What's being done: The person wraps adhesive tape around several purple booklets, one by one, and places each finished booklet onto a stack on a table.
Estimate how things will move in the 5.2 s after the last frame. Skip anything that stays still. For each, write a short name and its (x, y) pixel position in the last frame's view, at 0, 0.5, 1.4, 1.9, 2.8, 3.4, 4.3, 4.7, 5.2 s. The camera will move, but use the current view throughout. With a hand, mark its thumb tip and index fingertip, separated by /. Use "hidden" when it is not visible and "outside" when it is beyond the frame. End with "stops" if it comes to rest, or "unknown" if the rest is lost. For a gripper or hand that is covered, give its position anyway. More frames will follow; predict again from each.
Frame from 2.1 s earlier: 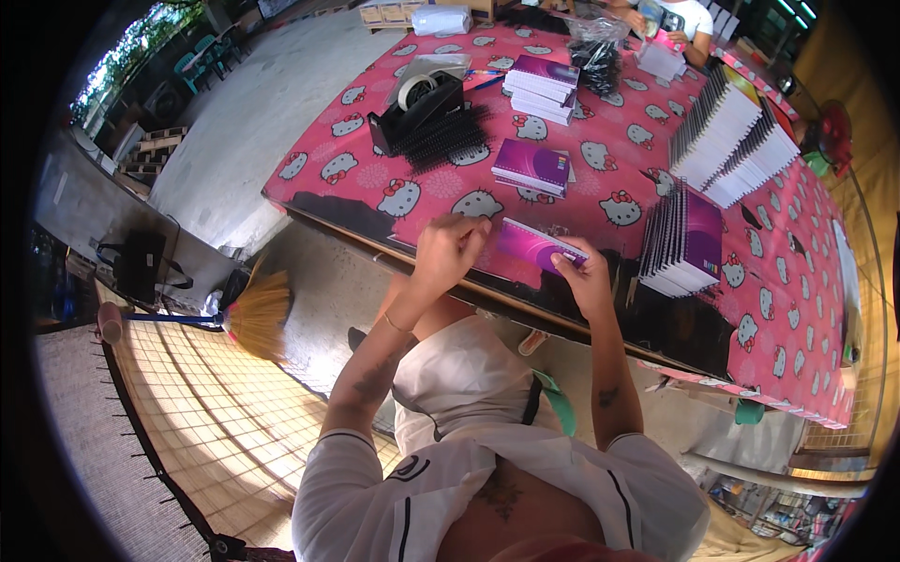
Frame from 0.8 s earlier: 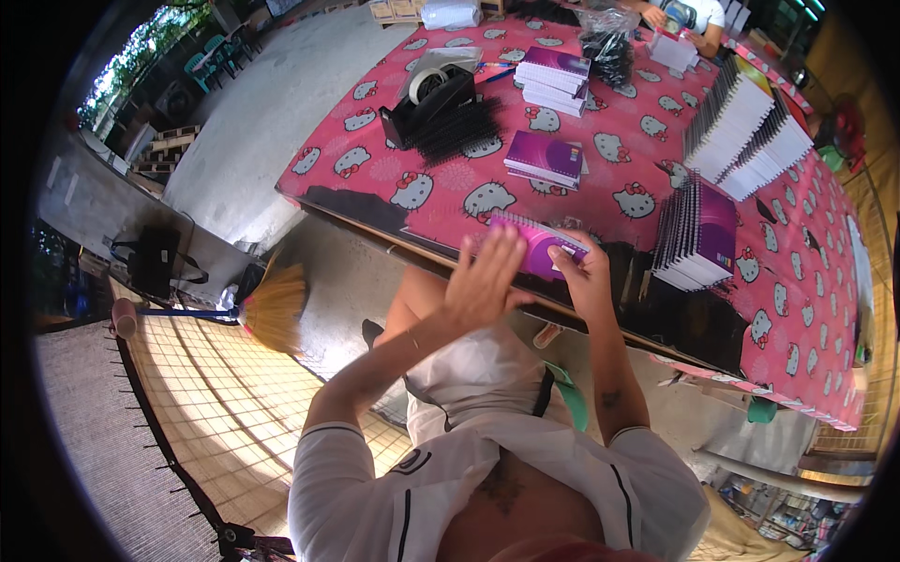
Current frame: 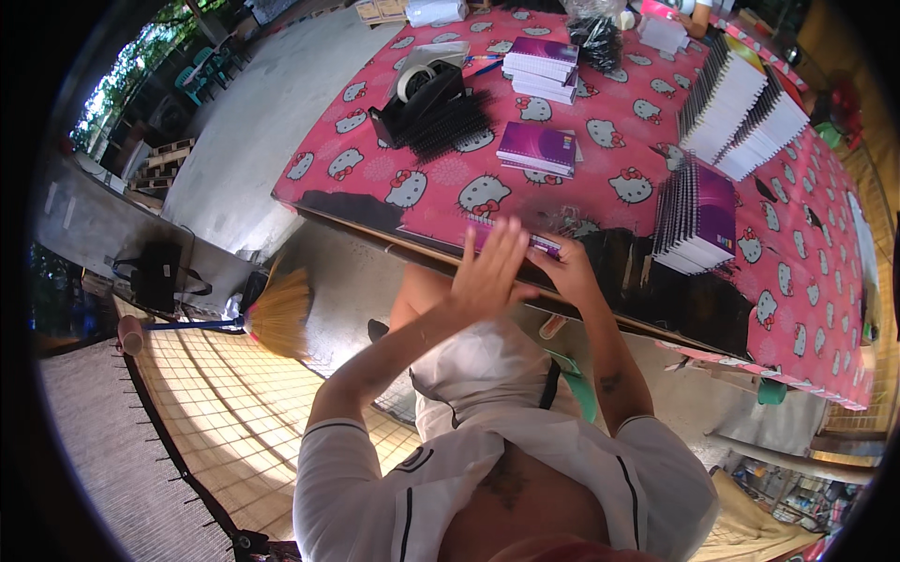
purple spiral booklet: (520, 244) (519, 239) (527, 250) (550, 247) (720, 207) stops
purple spiral booklet: (537, 145) (537, 145) (537, 145) (537, 145) (537, 145) (567, 230) (536, 244) (540, 241) (544, 241)
left hand: (534, 282)/(518, 221) (545, 278)/(532, 216) (535, 245)/(535, 229) (544, 242)/(558, 223) (640, 143)/(639, 130) (545, 184)/(545, 173) (487, 230)/(487, 221) (488, 234)/(489, 216) (486, 226)/(488, 214)
right hand: (527, 252)/(524, 231) (530, 249)/(523, 227) (559, 244)/(557, 238) (572, 234)/(584, 225) (746, 219)/(765, 201) (582, 230)/(591, 212) (550, 253)/(546, 235) (552, 250)/(551, 231) (556, 250)/(552, 230)

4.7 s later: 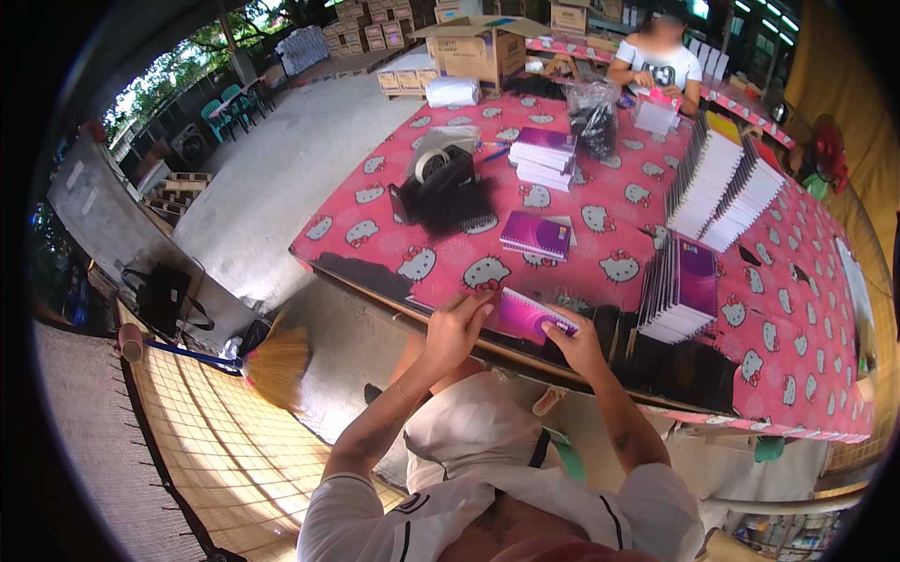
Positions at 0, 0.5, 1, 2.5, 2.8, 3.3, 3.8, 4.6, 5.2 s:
purple spiral booklet: (533, 318) (536, 317) (535, 319) (525, 320) (527, 321) (526, 320) (534, 329) (644, 244) (695, 272)
left hand: (487, 309)/(488, 293) (485, 302)/(488, 291) (502, 309)/(499, 299) (538, 337)/(519, 281) (536, 363)/(529, 309) (537, 356)/(536, 302) (537, 322)/(536, 313) (606, 251)/(623, 244) (639, 265)/(659, 253)
right hand: (543, 325)/(543, 308) (548, 324)/(544, 306) (548, 329)/(542, 314) (532, 328)/(529, 313) (528, 329)/(524, 312) (525, 333)/(521, 316) (561, 329)/(558, 317) (676, 307)/(709, 278) (709, 320)/(733, 293)

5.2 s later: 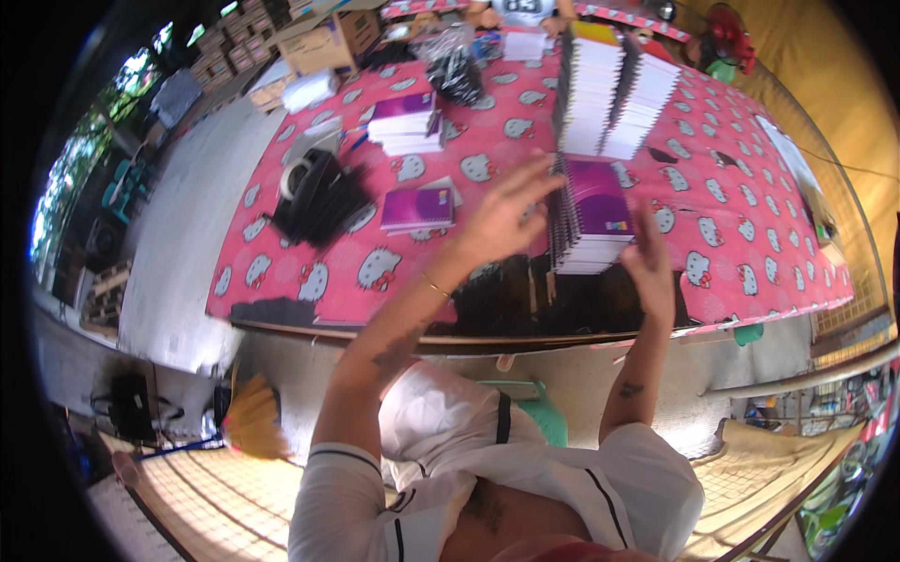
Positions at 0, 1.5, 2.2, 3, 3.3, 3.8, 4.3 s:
purple spiral booklet: (418, 207) (441, 292) (425, 300) (435, 302) (436, 304) (442, 295) (443, 294)
left hand: (528, 207)/(546, 187) (370, 296)/(358, 274) (376, 313)/(371, 300) (424, 305)/(394, 264) (409, 293)/(397, 279) (449, 316)/(411, 261) (454, 307)/(409, 254)
right hand: (627, 242)/(648, 203) (456, 290)/(456, 277) (450, 297)/(446, 284) (457, 289)/(455, 275) (457, 290)/(455, 276) (457, 286)/(453, 272) (453, 290)/(448, 270)

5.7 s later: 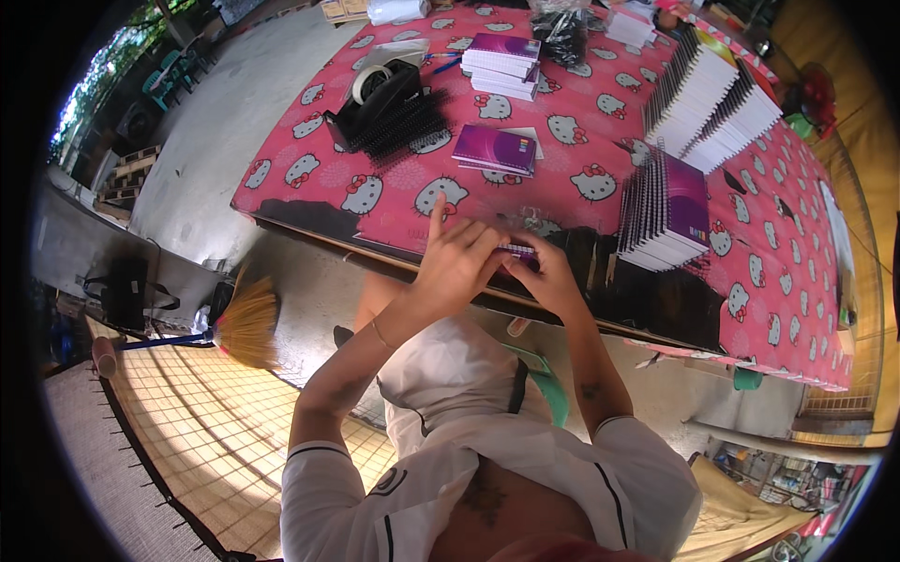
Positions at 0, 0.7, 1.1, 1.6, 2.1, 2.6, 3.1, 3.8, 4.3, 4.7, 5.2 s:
purple spiral booklet: (506, 253) (507, 268) (574, 212) (685, 206) (691, 202) stops
purple spiral booklet: (496, 149) (496, 149) (496, 149) (496, 149) (496, 149) (506, 248) (503, 245) (499, 244) stops
left hand: (504, 253)/(505, 232) (508, 256)/(502, 249) (558, 236)/(566, 200) (687, 185)/(693, 161) (493, 187)/(503, 173) (421, 144)/(417, 136) (446, 227)/(449, 211) (451, 220)/(453, 206) (470, 242)/(468, 213) (488, 270)/(463, 208) (490, 263)/(464, 199)
right hand: (507, 261)/(506, 235) (534, 264)/(539, 257) (577, 260)/(600, 211) (701, 220)/(717, 194) (567, 241)/(577, 208) (518, 248)/(525, 228) (516, 247)/(514, 229) (516, 249)/(514, 236) (516, 255)/(510, 240) (510, 255)/(505, 239) (504, 252)/(497, 235)

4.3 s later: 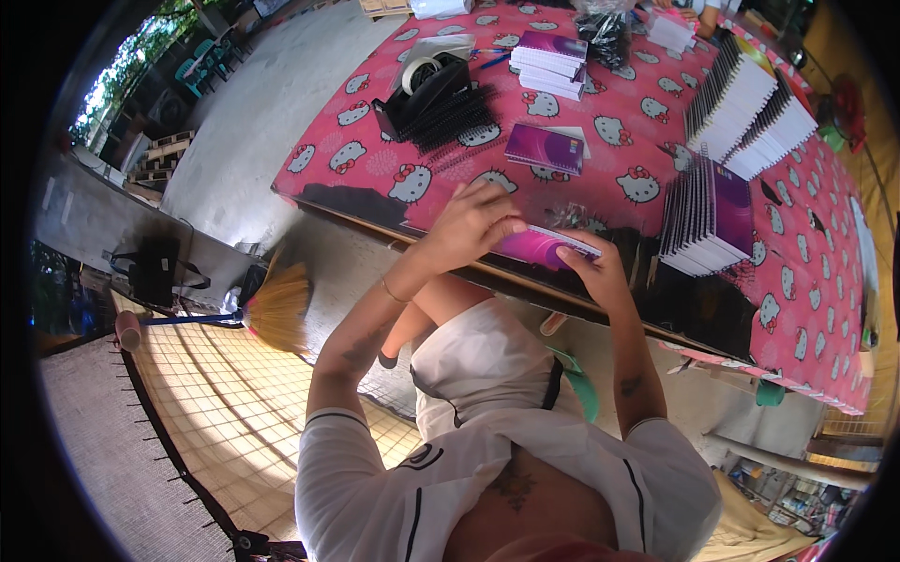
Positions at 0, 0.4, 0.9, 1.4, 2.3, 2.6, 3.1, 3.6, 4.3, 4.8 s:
left hand: (518, 234)/(517, 206) (533, 264)/(512, 200) (535, 257)/(513, 191) (514, 229)/(513, 216) (511, 242)/(512, 224) (514, 244)/(515, 222) (543, 255)/(519, 197) (542, 285)/(528, 227) (566, 279)/(556, 211) (553, 238)/(561, 225)
right hand: (562, 250)/(557, 235) (557, 249)/(551, 234) (550, 247)/(544, 229) (547, 247)/(543, 233) (541, 250)/(536, 235) unknown

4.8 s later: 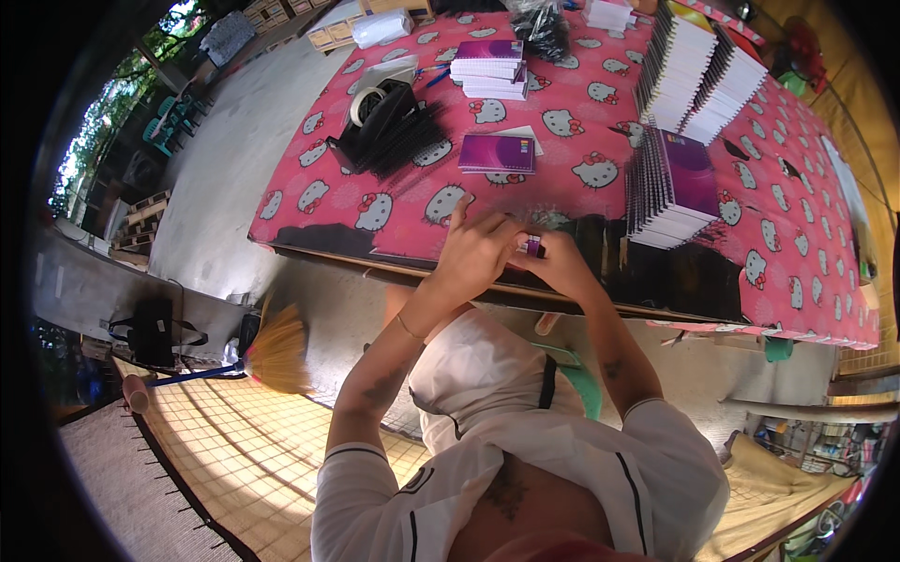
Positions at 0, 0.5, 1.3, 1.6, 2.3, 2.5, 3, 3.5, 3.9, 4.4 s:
purple spiral booklet: (516, 244) (510, 251) (683, 175) stops
purple spiral booklet: (498, 153) (498, 153) (498, 153) (498, 153) (522, 235) (519, 234) (519, 233) (512, 243) (515, 235) (513, 209)
left hand: (516, 240)/(521, 226) (519, 243)/(514, 227) (653, 173)/(669, 173) (578, 163)/(593, 150) (435, 165)/(437, 155) (432, 171)/(431, 151) (458, 229)/(459, 214) (479, 236)/(478, 214) (490, 260)/(465, 217) (475, 261)/(456, 231)
right hand: (512, 258)/(512, 237) (541, 237)/(545, 230) (686, 215)/(707, 188) (734, 246)/(765, 218) (538, 233)/(546, 212) (531, 241)/(531, 227) (531, 235)/(531, 224) (530, 242)/(528, 231) (528, 237)/(527, 224) (524, 219)/(521, 205)

